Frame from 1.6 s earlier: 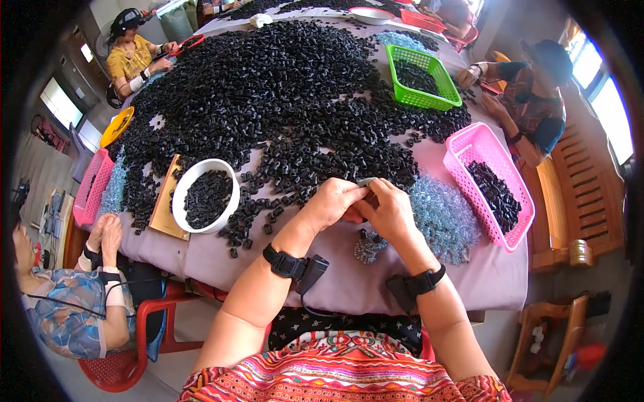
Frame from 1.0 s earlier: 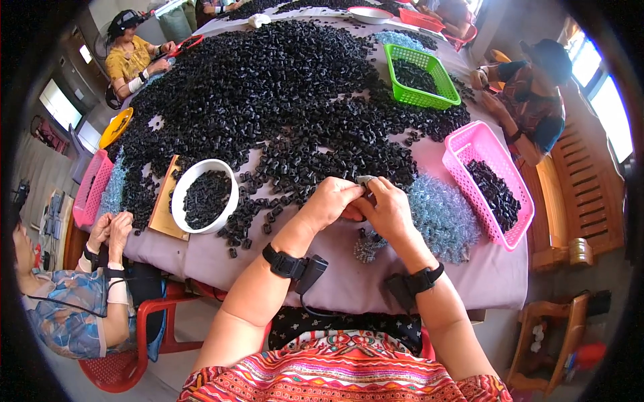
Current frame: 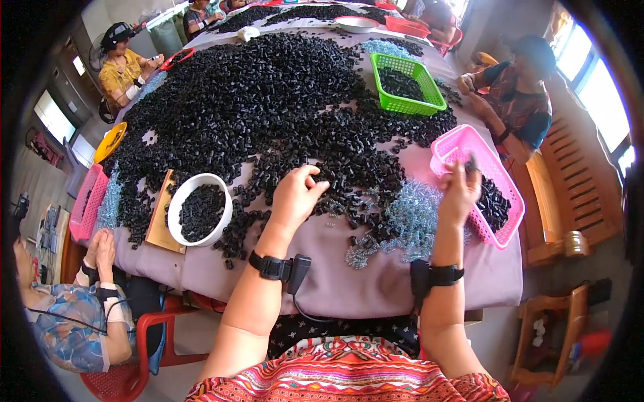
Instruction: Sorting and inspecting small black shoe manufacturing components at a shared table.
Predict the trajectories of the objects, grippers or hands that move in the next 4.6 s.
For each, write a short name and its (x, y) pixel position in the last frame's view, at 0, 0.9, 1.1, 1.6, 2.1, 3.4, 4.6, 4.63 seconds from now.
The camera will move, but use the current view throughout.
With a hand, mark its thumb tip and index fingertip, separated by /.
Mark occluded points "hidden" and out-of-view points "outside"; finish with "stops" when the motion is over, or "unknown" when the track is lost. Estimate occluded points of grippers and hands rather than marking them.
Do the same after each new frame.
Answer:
left hand: (323, 184)/(317, 174) (346, 206)/(351, 198) (346, 208)/(348, 201) (347, 202)/(346, 195) (345, 199)/(343, 194) (352, 198)/(354, 196) unknown
right hand: (456, 162)/(463, 153) (369, 203)/(370, 198) (368, 206)/(369, 201) (367, 198)/(366, 190) (366, 205)/(363, 196) (357, 195)/(357, 193) (354, 204)/(357, 200) (356, 204)/(359, 200)

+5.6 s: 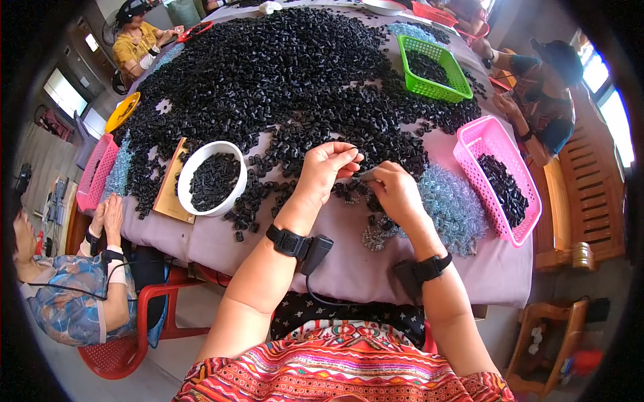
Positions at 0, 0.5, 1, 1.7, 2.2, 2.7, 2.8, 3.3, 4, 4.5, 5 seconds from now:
small black plastic clip: (359, 152) (358, 152) (358, 154) (361, 156) (365, 161) (365, 163) (367, 163) (374, 169) (373, 169) (377, 179) hidden
left hand: (353, 151)/(355, 148) (353, 151)/(355, 148) (353, 153)/(354, 151) (356, 154)/(356, 153) (360, 159)/(362, 157) (361, 161)/(363, 159) (363, 163)/(365, 162) (371, 170)/(373, 170) (368, 166)/(371, 167) (371, 174)/(374, 182) (363, 160)/(362, 168)
right hand: (373, 183)/(371, 177) (394, 176)/(395, 172) (389, 182)/(390, 176) (377, 183)/(381, 176) (383, 178)/(385, 173) (380, 184)/(383, 177) (383, 173)/(384, 166) (380, 170)/(381, 169) (358, 186)/(376, 180) (364, 187)/(381, 179) (375, 175)/(392, 178)

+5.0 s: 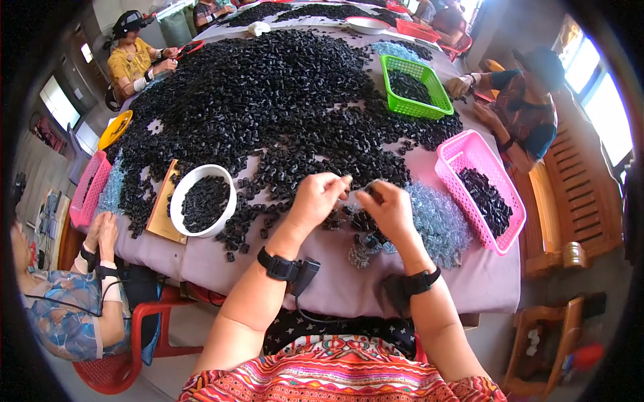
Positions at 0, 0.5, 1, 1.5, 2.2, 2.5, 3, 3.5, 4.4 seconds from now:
small black plastic clip: hidden hidden (340, 191) (336, 189) (342, 184) (355, 187) (355, 189) (356, 196) (358, 195)
left hand: (347, 180)/(347, 188) (333, 195)/(330, 186) (340, 195)/(342, 185) (336, 192)/(336, 188) (342, 187)/(342, 183) (351, 189)/(353, 184) (354, 194)/(356, 188) (354, 202)/(355, 193) (355, 201)/(357, 194)
right hand: (359, 195)/(375, 196) (447, 163)/(445, 156) (369, 215)/(373, 205) (372, 204)/(379, 199) (366, 197)/(372, 198) (367, 194)/(372, 193) stops

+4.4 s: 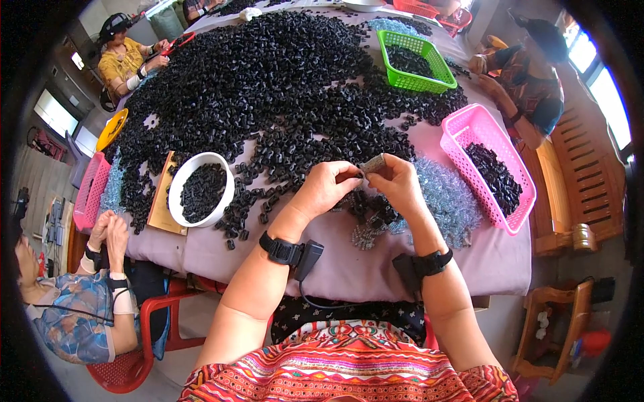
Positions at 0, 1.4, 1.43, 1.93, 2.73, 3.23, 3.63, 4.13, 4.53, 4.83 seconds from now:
small black plastic clip: (361, 175) (357, 176) (357, 177) (352, 171) (359, 178) (356, 171) (333, 148) (340, 149) (341, 152) (358, 167)
left hand: (358, 181)/(360, 174) (357, 182)/(356, 178) (357, 182)/(357, 178) (356, 175)/(354, 175) (360, 183)/(362, 175) (356, 174)/(358, 174) (336, 151)/(338, 150) (339, 149)/(341, 148) (341, 155)/(342, 153) (359, 175)/(362, 170)
right hand: (370, 176)/(371, 171) (365, 180)/(362, 171) (365, 180)/(362, 171) (363, 185)/(360, 173) (370, 172)/(368, 162) (365, 178)/(360, 167) (366, 173)/(364, 166) (356, 178)/(358, 170) (364, 174)/(360, 162) (363, 165)/(360, 154)

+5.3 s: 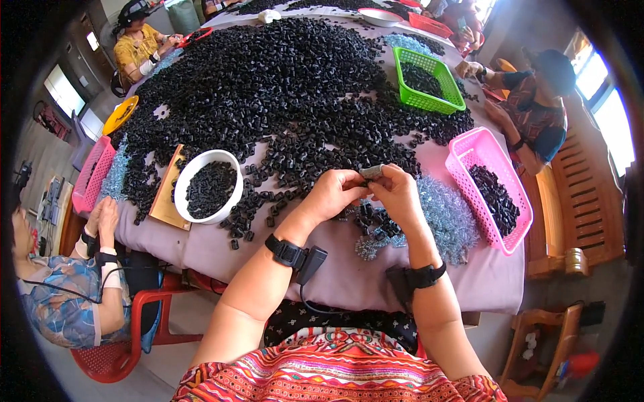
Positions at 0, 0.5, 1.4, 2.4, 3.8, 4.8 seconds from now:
left hand: (366, 190)/(370, 187) (366, 187)/(370, 184) (367, 188)/(370, 189) (361, 176)/(368, 179) (349, 192)/(348, 180) (352, 193)/(354, 186)
right hand: (372, 186)/(370, 177) (375, 181)/(374, 175) (371, 181)/(367, 172) (352, 194)/(360, 170) (471, 157)/(477, 153) (373, 198)/(370, 190)

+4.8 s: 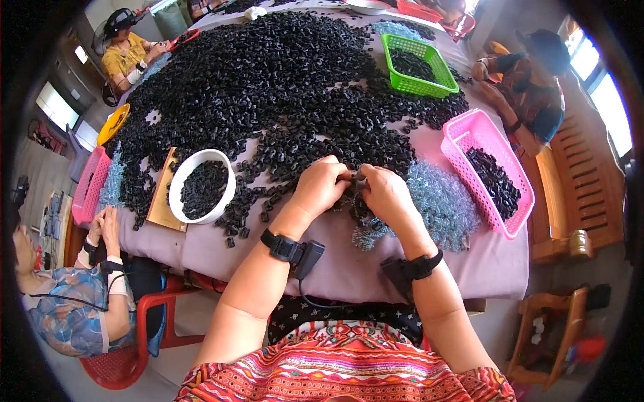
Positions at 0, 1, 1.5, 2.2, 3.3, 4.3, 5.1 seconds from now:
small black plastic clip: hidden (349, 180) (350, 180) (361, 173) (360, 167) (358, 166) (353, 160)
left hand: (347, 183)/(348, 176) (347, 187)/(349, 177) (345, 184)/(345, 176) (358, 183)/(360, 174) (355, 171)/(356, 164) (356, 167)/(357, 168) (351, 163)/(354, 162)
right hand: (368, 186)/(365, 178) (373, 187)/(370, 179) (367, 197)/(363, 183) (367, 178)/(369, 170) (367, 175)/(368, 165) (364, 170)/(362, 157) (363, 167)/(359, 156)

